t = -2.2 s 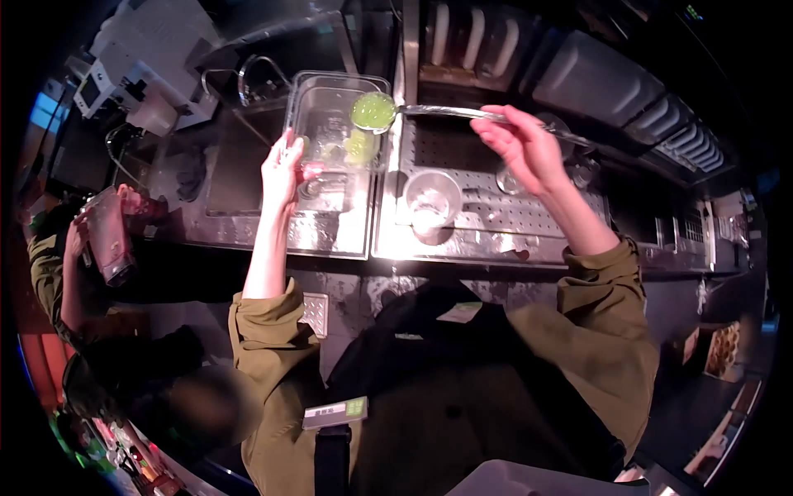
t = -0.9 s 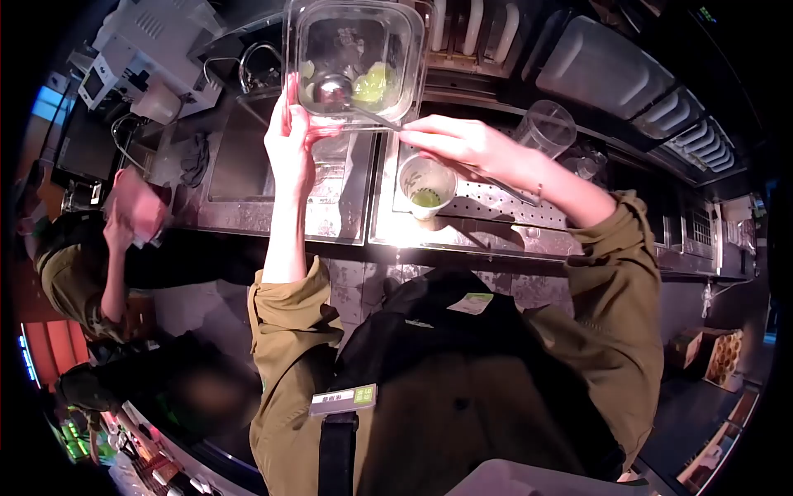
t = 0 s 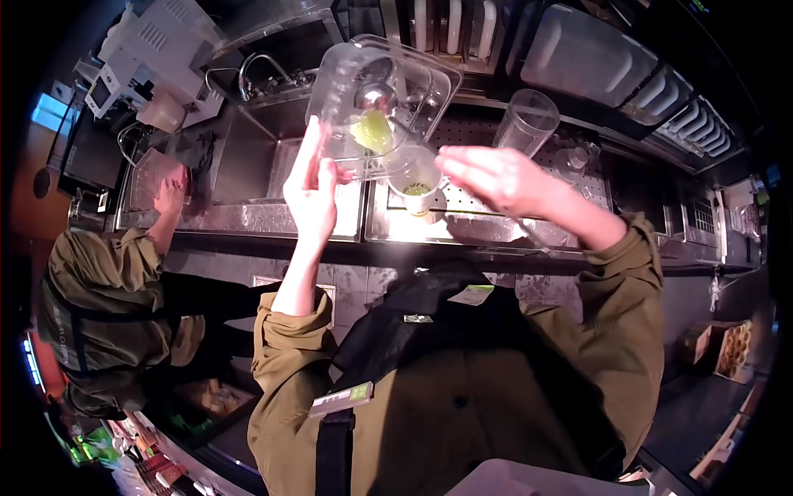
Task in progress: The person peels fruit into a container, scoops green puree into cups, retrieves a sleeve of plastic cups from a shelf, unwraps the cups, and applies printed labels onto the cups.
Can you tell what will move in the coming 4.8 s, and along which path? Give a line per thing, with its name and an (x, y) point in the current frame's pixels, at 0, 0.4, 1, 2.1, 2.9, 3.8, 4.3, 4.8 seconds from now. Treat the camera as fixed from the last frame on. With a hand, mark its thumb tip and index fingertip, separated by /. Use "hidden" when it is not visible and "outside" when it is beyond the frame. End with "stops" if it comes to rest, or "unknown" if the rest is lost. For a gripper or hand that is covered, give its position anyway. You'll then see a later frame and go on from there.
clear square plastic container: (379, 109) (401, 117) (357, 104) (211, 278) (307, 98) (716, 312) (738, 331) (752, 298)
long metal ladle: (446, 167) (481, 196) (459, 109) (252, 297) hidden (717, 299) (744, 323) (759, 290)
clear plastic cup for green puree: (415, 181) (415, 181) (415, 181) (173, 188) hidden hidden hidden hidden
printed order label: (472, 295) (472, 295) (472, 295) (472, 295) (472, 295) (666, 417) (703, 390) (740, 355)
left hand: (326, 157)/(312, 122) (369, 181)/(360, 151) (310, 144)/(302, 129) (195, 305)/(199, 302) (268, 148)/(265, 115) (720, 301)/(717, 293) (745, 320)/(743, 317) (758, 288)/(756, 284)
right hand: (458, 186)/(442, 163) (491, 220)/(479, 196) (456, 115)/(444, 103) (178, 205)/(179, 172) (482, 261)/(485, 252) (686, 414)/(680, 401) (709, 398)/(707, 398) (744, 359)/(746, 354)

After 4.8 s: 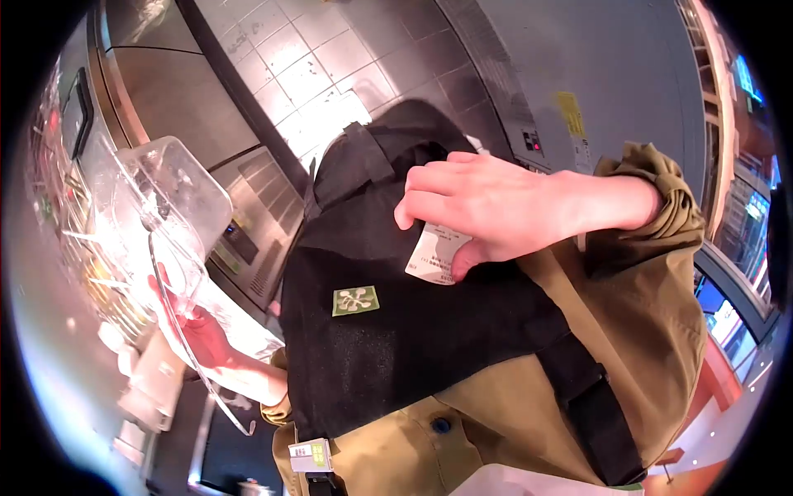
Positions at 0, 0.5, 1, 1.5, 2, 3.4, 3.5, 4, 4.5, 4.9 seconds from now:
clear square plastic container: (166, 217) (96, 102) hidden hidden hidden hidden hidden hidden hidden hidden
long metal ladle: (174, 322) (44, 200) hidden hidden hidden hidden hidden hidden hidden hidden
printed order label: (437, 254) outside hidden hidden hidden (493, 465) (516, 458) (529, 461) (550, 449) (550, 446)
left hand: (170, 310)/(157, 282) (77, 166)/(80, 155) unknown
right hand: (461, 263)/(419, 226) outside/(224, 3) unknown

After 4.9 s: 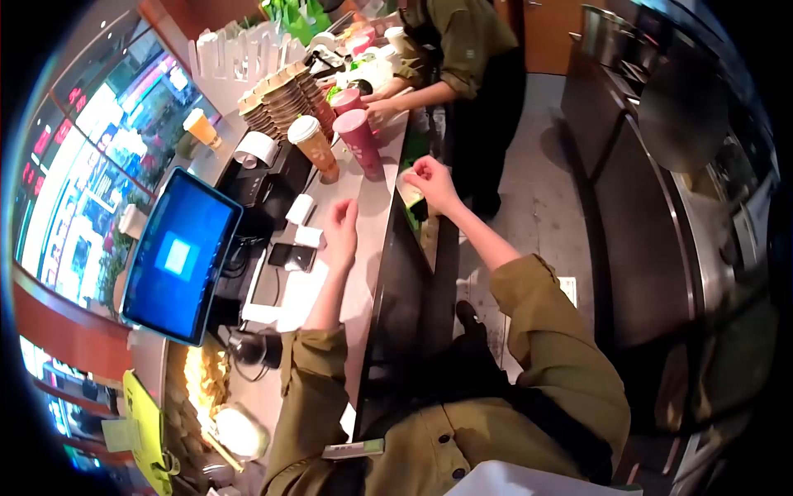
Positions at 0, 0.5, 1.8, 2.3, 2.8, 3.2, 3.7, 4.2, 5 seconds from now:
sealed cup of pink drink: (359, 143) (353, 128) (340, 146) (340, 146) (340, 146) (340, 146) hidden hidden hidden
left hand: (356, 207)/(350, 202) (368, 137)/(341, 132) outside outside outside outside outside outside unknown
right hand: (403, 179)/(413, 174) (373, 141)/(375, 133) (205, 259)/(206, 255) (190, 281)/(192, 277) (164, 289)/(163, 284) (162, 394)/(159, 398) unknown

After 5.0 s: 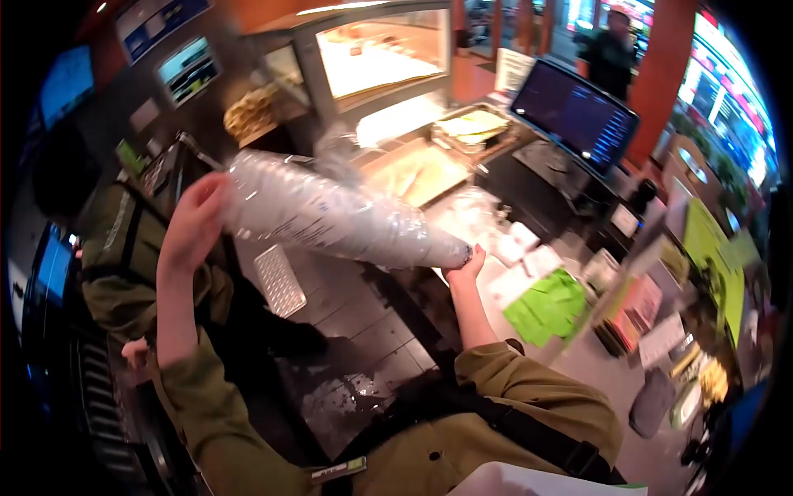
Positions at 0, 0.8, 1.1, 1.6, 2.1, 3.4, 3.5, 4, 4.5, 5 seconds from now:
stack of translucent plastic cups: (347, 223) (253, 167) (243, 146) (222, 138) (198, 121) (157, 132) (157, 132) (157, 134) (156, 143) (158, 152)
clear plastic sleeve wrapper: (335, 211) (260, 159) (249, 140) (216, 138) (190, 141) (169, 151) (169, 150) (169, 138) (174, 138) (186, 139)
left hand: (219, 187)/(231, 181) (221, 106)/(221, 105) (206, 99)/(205, 100) (185, 115)/(185, 116) (180, 153)/(179, 153) (170, 166)/(170, 166) (169, 166)/(170, 164) (161, 138)/(156, 141) (169, 140)/(166, 143) (173, 154)/(174, 156)
right hand: (479, 244)/(462, 236) (309, 178)/(304, 182) (282, 158)/(278, 163) (258, 118)/(255, 123) (185, 100)/(184, 99) (160, 124)/(152, 129) (160, 123)/(153, 128) (158, 125)/(153, 130) (163, 123)/(156, 123) (167, 121)/(161, 117)

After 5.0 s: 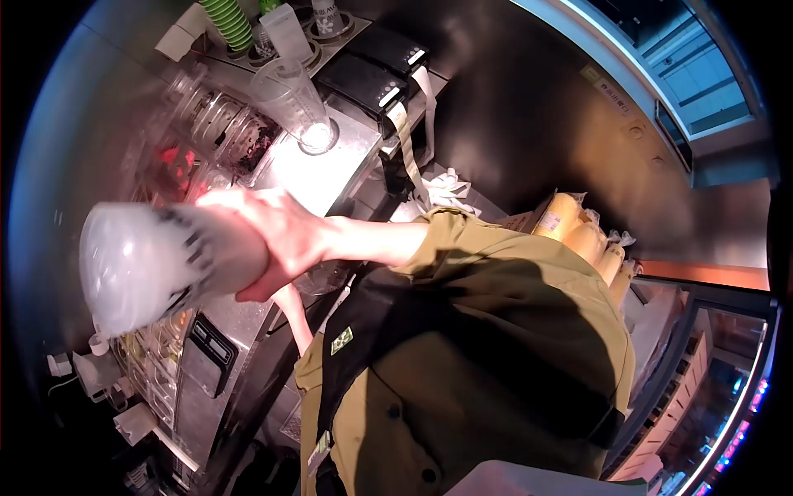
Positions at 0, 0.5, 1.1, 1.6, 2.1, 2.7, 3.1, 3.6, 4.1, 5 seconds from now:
stack of translucent plastic cups: (204, 254) (449, 220) (428, 194) (448, 159) (464, 204) (469, 165) (463, 169) (464, 165) (477, 171) (572, 244)
clear plastic sleeve wrapper: (349, 266) (398, 259) (417, 191) (524, 55) (516, 86) (529, 59) (551, 51) (530, 50) (555, 49) hidden
left hand: (273, 268)/(279, 266) (344, 266)/(339, 255) (464, 135)/(446, 65) (503, 142)/(510, 107) (523, 170)/(524, 159) (539, 115)/(548, 114) (534, 93)/(546, 88) (515, 134)/(541, 112) (561, 16)/(569, 4) (527, 90)/(529, 86)
right hand: (252, 286)/(210, 188) (527, 181)/(507, 169) (512, 183)/(491, 168) (507, 178)/(493, 164) (507, 179)/(487, 168) (503, 179)/(488, 166) (508, 182)/(493, 171) (515, 174)/(500, 160) (513, 186)/(502, 176) (547, 233)/(532, 220)

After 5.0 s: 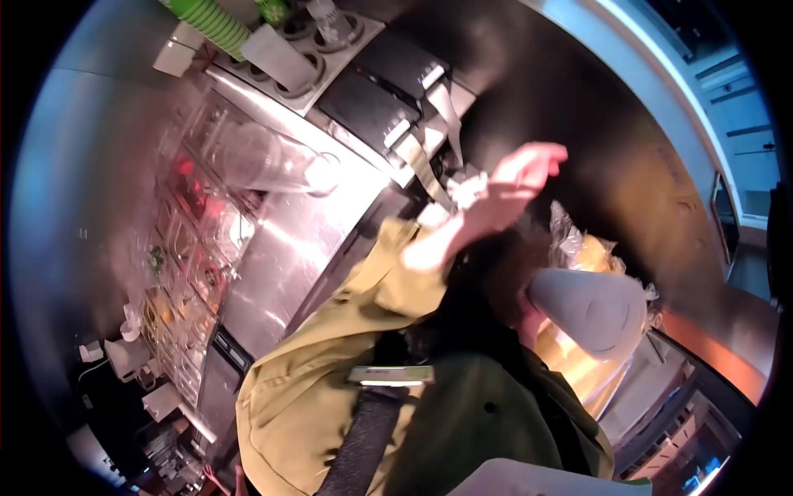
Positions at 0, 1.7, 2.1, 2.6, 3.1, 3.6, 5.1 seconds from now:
stack of translucent plastic cups: (585, 308) hidden hidden outside outside outside hidden
empty clear plastic cup: hidden hidden hidden hidden hidden (259, 36) (263, 322)

